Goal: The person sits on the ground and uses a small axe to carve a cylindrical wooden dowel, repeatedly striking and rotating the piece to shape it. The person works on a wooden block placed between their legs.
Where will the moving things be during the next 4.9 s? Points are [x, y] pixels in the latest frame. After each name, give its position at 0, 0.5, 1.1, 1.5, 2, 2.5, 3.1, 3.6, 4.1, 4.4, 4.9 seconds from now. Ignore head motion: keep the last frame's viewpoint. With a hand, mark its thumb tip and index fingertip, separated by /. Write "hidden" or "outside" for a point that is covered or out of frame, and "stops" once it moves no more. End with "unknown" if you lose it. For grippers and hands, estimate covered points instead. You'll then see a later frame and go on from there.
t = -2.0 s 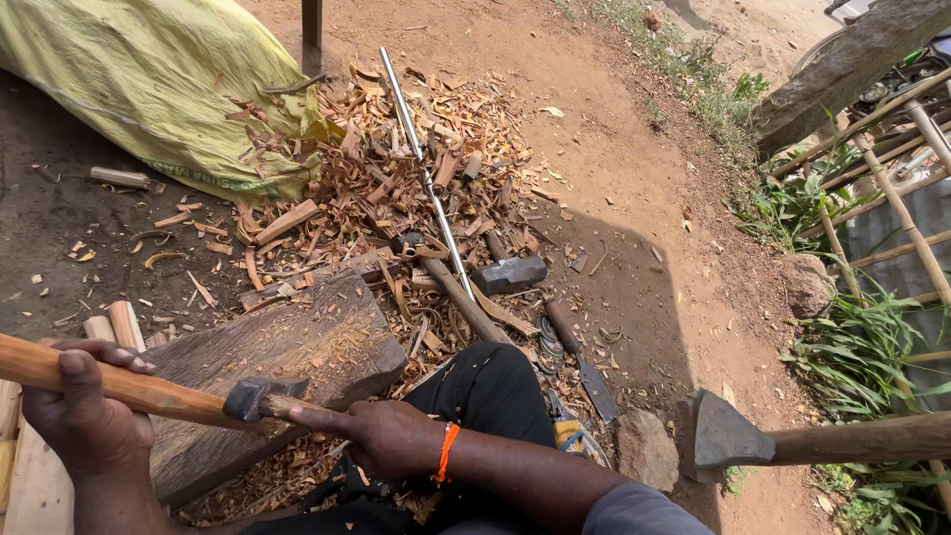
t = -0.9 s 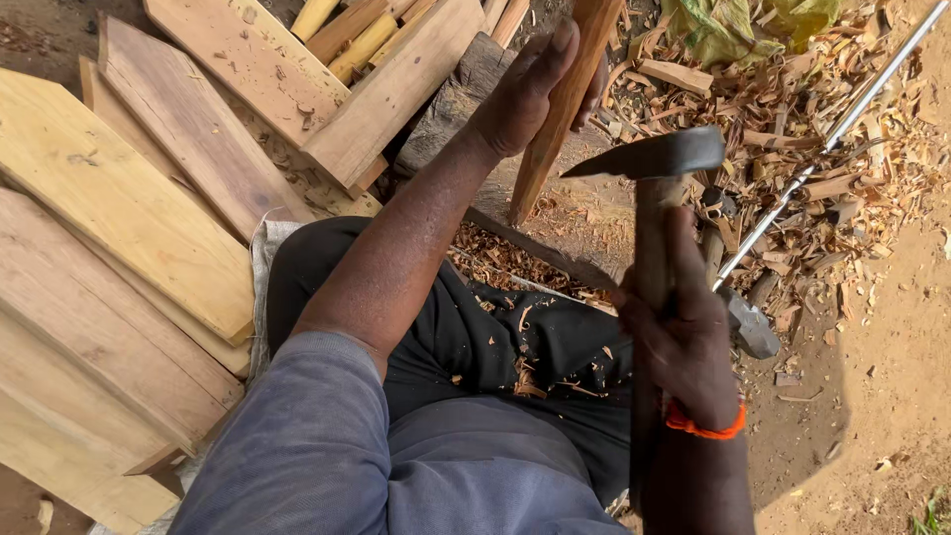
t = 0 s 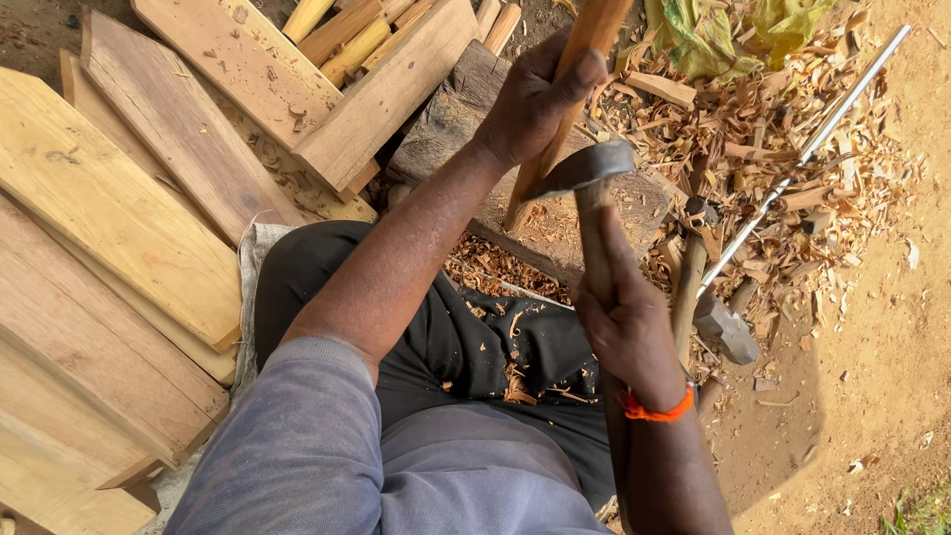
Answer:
cylindrical wooden dowel: [562, 104] [556, 93] [562, 100] [567, 106] [547, 102] [540, 108] [529, 114] [525, 113] stops
small axe (adze) with wooden handle: [599, 260] [591, 257] [638, 240] [631, 245] [598, 246] [594, 255] [619, 245] [624, 244] [612, 249] [559, 264] [568, 262]
left hand: [591, 75]/[600, 84] [594, 75]/[595, 75] [569, 54]/[590, 100] [568, 60]/[588, 105] [558, 51]/[577, 93] [557, 51]/[574, 91] [549, 43]/[571, 68] [550, 41]/[570, 71] [548, 41]/[556, 75] [550, 41]/[566, 51] [564, 40]/[555, 64]
right hand: [577, 290]/[612, 207] [579, 291]/[604, 208] [615, 281]/[671, 182] [614, 284]/[681, 180] [604, 274]/[659, 177] [579, 276]/[626, 187] [593, 280]/[639, 193] [599, 279]/[646, 196] [591, 289]/[627, 208] [556, 285]/[559, 206] [563, 280]/[570, 204]

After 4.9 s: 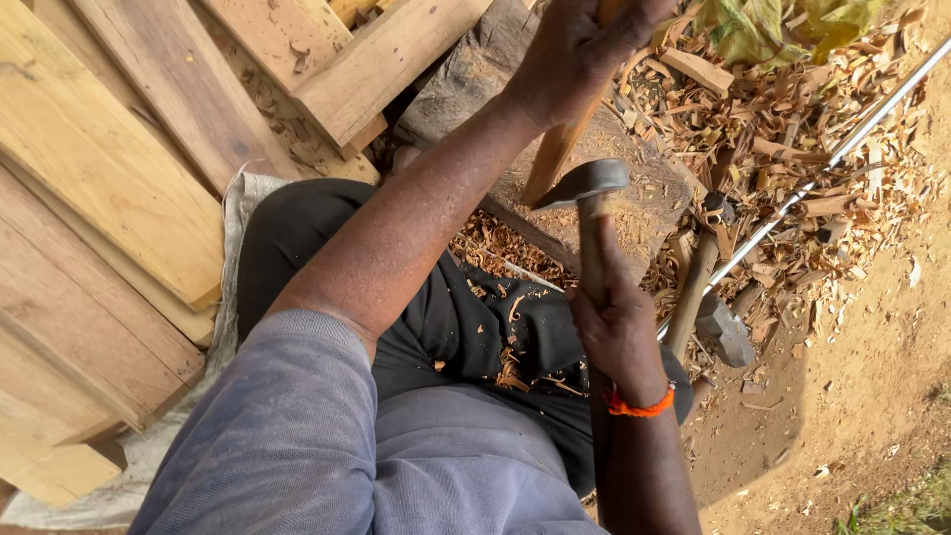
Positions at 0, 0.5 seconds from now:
small axe (adze) with wooden handle: [594, 265] [618, 247]
left hand: [652, 13]/[629, 37] [667, 32]/[650, 44]
right hand: [583, 281]/[613, 204] [592, 280]/[635, 202]

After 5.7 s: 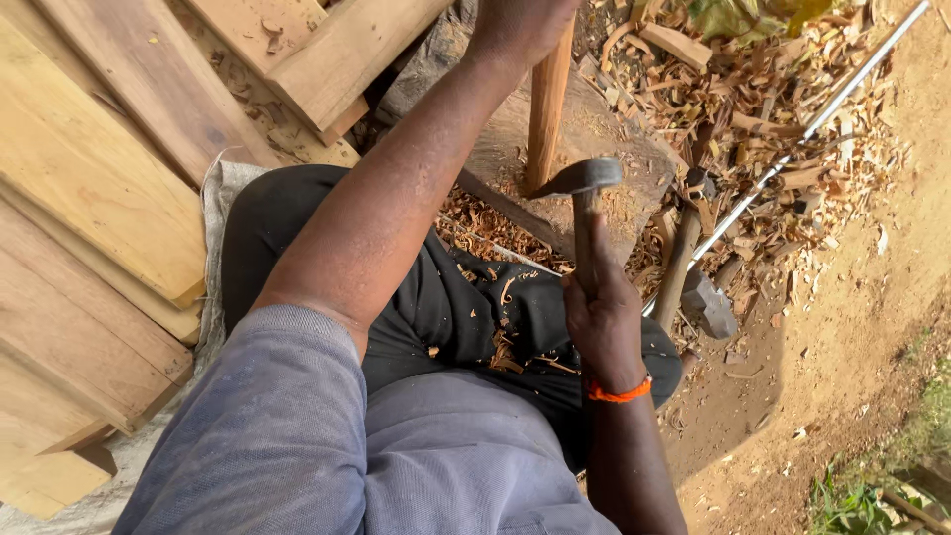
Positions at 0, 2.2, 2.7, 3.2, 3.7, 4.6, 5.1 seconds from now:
cylindrical wooden dowel: [551, 71] [539, 67] [537, 73] [543, 68] [609, 70] [633, 100] [554, 215]
small axe (adze) with wooden handle: [587, 259] [577, 245] [569, 254] [593, 271] [642, 304] [649, 283] [640, 292]
left hand: outside outside/[564, 9] outside/[562, 8] outside outside [644, 171]/[615, 165] [537, 265]/[516, 242]
right hand: [575, 270]/[606, 204] [569, 276]/[602, 198] [559, 274]/[585, 197] [574, 286]/[617, 219] [610, 311]/[688, 260] [610, 315]/[687, 264] [603, 310]/[680, 263]

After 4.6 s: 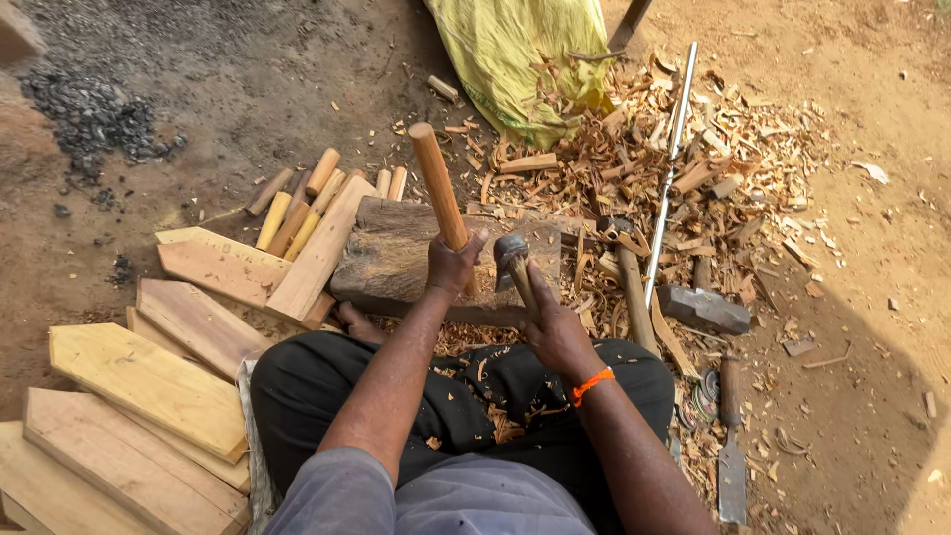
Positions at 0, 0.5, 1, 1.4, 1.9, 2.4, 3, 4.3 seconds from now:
cylindrical wooden dowel: [447, 211] [465, 295] [450, 290] [442, 286] [452, 292] [457, 297] [363, 286] [358, 249]
small axe (adze) with wooden handle: [526, 290] [527, 299] [523, 300] [524, 302] [525, 306] [526, 309] [525, 302] [404, 234]
left hand: [485, 237]/[473, 246] [470, 330]/[460, 329] [439, 312]/[463, 325] [425, 307]/[470, 323] [451, 318]/[459, 326] [463, 329]/[454, 333] [322, 304]/[308, 291] [305, 184]/[314, 196]
right hand: [522, 327]/[536, 264] [516, 327]/[532, 266] [519, 330]/[533, 272] [521, 337]/[536, 278] [521, 343]/[538, 281] [519, 347]/[536, 285] [522, 337]/[536, 276] [417, 274]/[409, 211]

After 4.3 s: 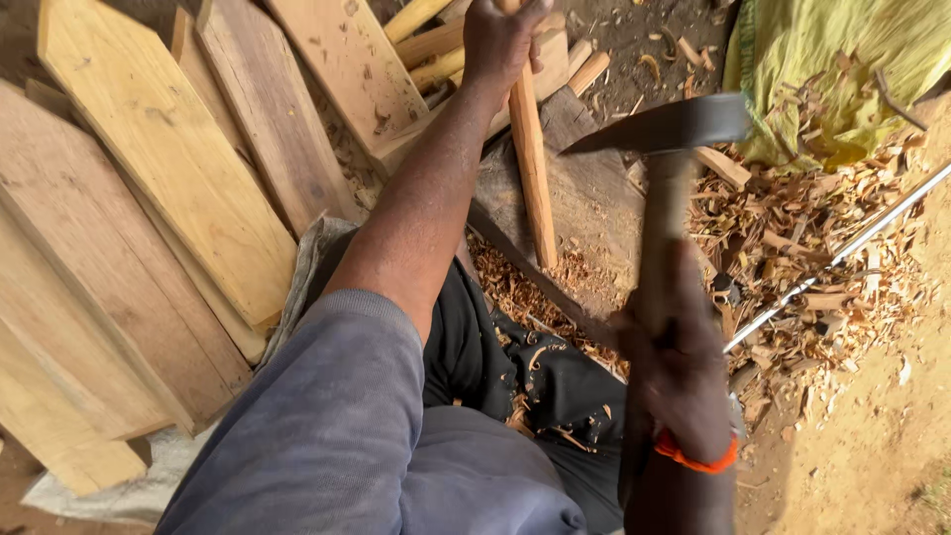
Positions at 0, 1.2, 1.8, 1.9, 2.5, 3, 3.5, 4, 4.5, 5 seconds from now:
cylindrical wooden dowel: [528, 131] [538, 138] [532, 202] [548, 199] [633, 240] [627, 253] [617, 251] [622, 249] [615, 253] [610, 253]
small axe (adze) with wooden handle: [661, 260] [643, 265] [641, 398] [662, 399] [693, 396] [861, 465] [742, 389] [689, 359] [736, 375] [900, 475]
left hand: outside/[533, 2] [572, 40]/[557, 33] [573, 108]/[562, 87] [601, 103]/[586, 90] [691, 159]/[662, 130] [666, 173]/[665, 139] [684, 141]/[658, 155] [670, 157]/[658, 152] [677, 153]/[660, 150] [670, 152]/[648, 157]
right hand: [629, 321]/[701, 246] [611, 319]/[672, 254] [620, 408]/[666, 363] [638, 415]/[700, 370] [660, 415]/[728, 378] [768, 455]/[896, 444] [700, 416]/[776, 373] [660, 386]/[715, 342] [700, 401]/[790, 363] [790, 456]/[950, 473]

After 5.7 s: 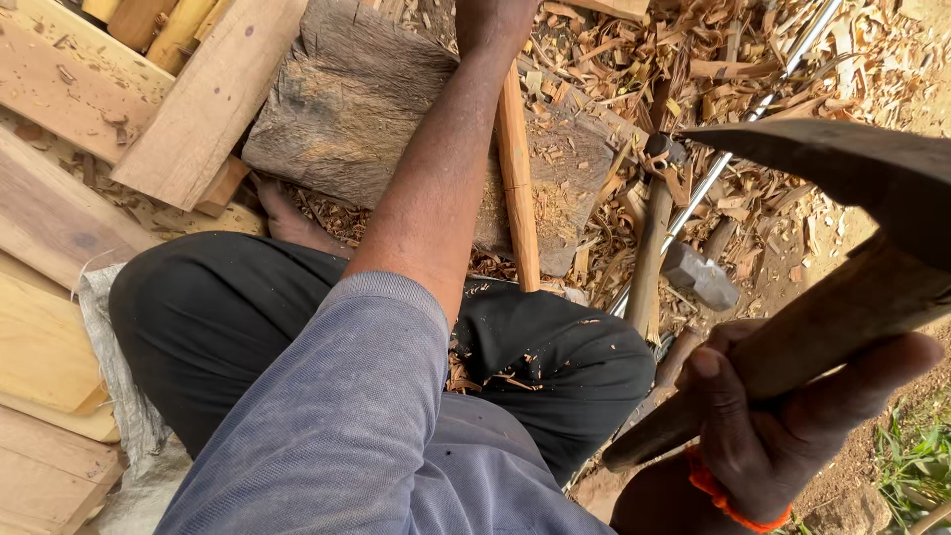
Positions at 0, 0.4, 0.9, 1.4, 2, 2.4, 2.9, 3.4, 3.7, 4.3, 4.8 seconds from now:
cylindrical wooden dowel: [513, 149] [510, 144] [520, 146] [517, 148] [517, 147] [518, 145] hidden hidden hidden [516, 126] [519, 132]
small axe (adze) with wooden handle: [802, 334] [591, 261] [578, 265] [761, 299] [826, 338] [597, 250] [589, 260] [783, 291] [601, 241] [575, 230] [593, 246]
right hand: [674, 342]/[830, 309] [571, 302]/[623, 231] [559, 296]/[605, 225] [640, 329]/[752, 270] [691, 352]/[868, 322] [576, 306]/[624, 233] [566, 295]/[611, 220] [664, 314]/[805, 249] [585, 294]/[635, 226] [564, 295]/[601, 222] [580, 287]/[634, 212]

